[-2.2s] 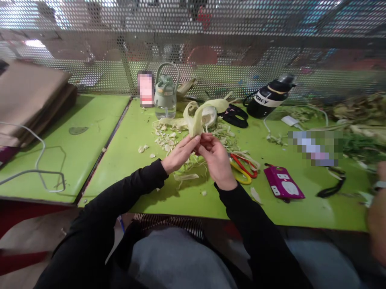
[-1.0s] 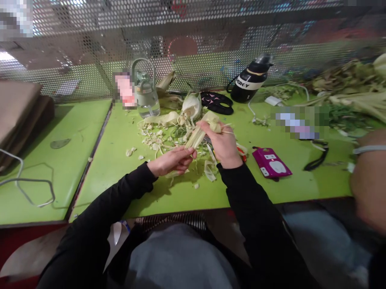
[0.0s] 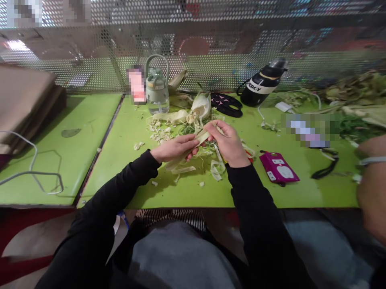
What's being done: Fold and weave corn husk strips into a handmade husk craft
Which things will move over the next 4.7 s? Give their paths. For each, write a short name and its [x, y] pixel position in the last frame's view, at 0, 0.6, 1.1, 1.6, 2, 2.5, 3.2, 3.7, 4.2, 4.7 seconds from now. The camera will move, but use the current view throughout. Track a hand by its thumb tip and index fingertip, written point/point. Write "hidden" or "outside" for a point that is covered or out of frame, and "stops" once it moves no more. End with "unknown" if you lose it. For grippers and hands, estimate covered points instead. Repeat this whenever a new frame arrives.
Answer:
pale green corn husk leaf: [201, 138] [196, 132] [192, 135] [195, 135] [195, 136] [197, 133] [200, 134] [201, 136] [200, 135] [189, 152]
left hand: [200, 141]/[201, 147] [195, 135]/[198, 142] [188, 131]/[201, 136] [193, 131]/[194, 142] [191, 132]/[194, 143] [198, 134]/[193, 147] [198, 134]/[198, 145] [200, 135]/[194, 146] [202, 142]/[199, 151] [195, 133]/[203, 140]
right hand: [206, 125]/[205, 129] [198, 128]/[203, 129] [202, 129]/[203, 128] [202, 129]/[205, 123] [199, 134]/[198, 133] [201, 133]/[200, 131] [204, 133]/[200, 130] [204, 136]/[201, 133] [203, 131]/[203, 130] [199, 135]/[200, 133]

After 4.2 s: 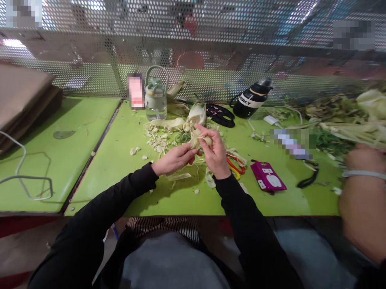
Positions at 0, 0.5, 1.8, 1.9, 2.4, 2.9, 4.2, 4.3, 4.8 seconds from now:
pale green corn husk leaf: [197, 142] [186, 159] [186, 148] [187, 148] [167, 152] [154, 124] [156, 154] [156, 157] [160, 158]
thin corn husk strip: hidden hidden hidden hidden hidden [199, 159] [185, 132] [183, 137] [175, 145]
left hand: [198, 150]/[195, 158] [192, 141]/[199, 148] [188, 146]/[185, 152] [188, 148]/[187, 153] [181, 135]/[183, 142] [161, 100]/[163, 113] [174, 127]/[176, 135] [177, 132]/[176, 140] [177, 132]/[177, 138]
right hand: [199, 139]/[200, 138] [196, 143]/[196, 140] [193, 140]/[194, 139] [193, 139]/[194, 138] [218, 124]/[220, 126] [205, 152]/[208, 156] [186, 133]/[188, 137] [184, 136]/[188, 139] [174, 148]/[178, 153]

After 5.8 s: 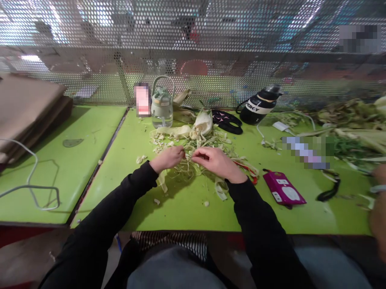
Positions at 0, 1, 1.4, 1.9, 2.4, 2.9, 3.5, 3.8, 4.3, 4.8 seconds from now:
pale green corn husk leaf: [163, 177] [177, 157] [202, 151] [193, 140] [194, 140] [159, 154] [151, 155] [148, 158] [180, 162] [169, 165]
thin corn husk strip: [188, 161] [180, 153] [201, 153] [198, 142] [200, 143] [200, 147] [188, 146] [185, 150] [197, 145] [186, 143]
left hand: [182, 152]/[183, 159] [181, 139]/[182, 143] [197, 148]/[193, 152] [192, 138]/[191, 142] [190, 139]/[188, 143] [191, 145]/[191, 148] [184, 136]/[182, 140] [179, 141]/[180, 145] [193, 155]/[191, 160] [185, 136]/[184, 140]
right hand: [190, 156]/[193, 161] [184, 158]/[183, 162] [196, 144]/[197, 150] [203, 137]/[195, 138] [215, 135]/[213, 145] [197, 146]/[198, 148] [190, 148]/[187, 153] [188, 155]/[189, 159] [197, 143]/[196, 146] [187, 148]/[187, 151]

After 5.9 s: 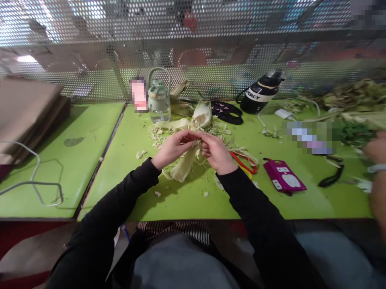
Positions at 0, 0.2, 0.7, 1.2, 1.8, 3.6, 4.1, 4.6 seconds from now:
pale green corn husk leaf: [184, 163] [182, 163] [180, 166] [178, 176] [178, 166] [177, 167] [176, 167] [178, 163]
thin corn husk strip: [198, 141] [198, 143] [195, 143] [196, 151] [193, 146] [200, 141] [199, 144] [195, 137]
left hand: [195, 143]/[199, 139] [194, 140]/[195, 141] [191, 141]/[191, 141] [197, 156]/[195, 156] [192, 144]/[188, 141] [196, 147]/[195, 142] [197, 148]/[195, 142] [194, 140]/[192, 134]
right hand: [196, 131]/[201, 137] [194, 133]/[202, 141] [196, 142]/[197, 144] [196, 140]/[193, 137] [191, 144]/[196, 147] unknown

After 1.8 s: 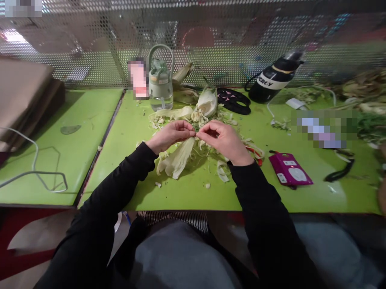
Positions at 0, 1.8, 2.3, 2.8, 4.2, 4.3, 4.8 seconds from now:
thin corn husk strip: [197, 136] [204, 130] [204, 134] [199, 127] [199, 131] [202, 128] [206, 130]
left hand: [196, 134]/[191, 131] [200, 137]/[199, 132] [201, 138]/[199, 132] [198, 130]/[197, 123] [195, 131]/[199, 121] [197, 131]/[200, 126] [197, 131]/[196, 135]

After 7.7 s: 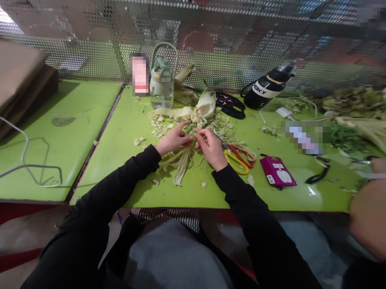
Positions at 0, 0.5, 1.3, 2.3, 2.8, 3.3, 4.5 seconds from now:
pale green corn husk leaf: [183, 161] [182, 163] [181, 167] [178, 166] [176, 167] [178, 166] [178, 162]
left hand: [191, 138]/[193, 125] [190, 136]/[188, 129] [192, 147]/[194, 128] [190, 139]/[191, 139] [190, 138]/[188, 140] [194, 140]/[189, 143] [192, 131]/[189, 132]
right hand: [195, 134]/[197, 138] [194, 137]/[195, 138] [191, 141]/[189, 141] [193, 134]/[196, 136] [191, 138]/[193, 140] [193, 137]/[194, 138] [204, 129]/[207, 138]

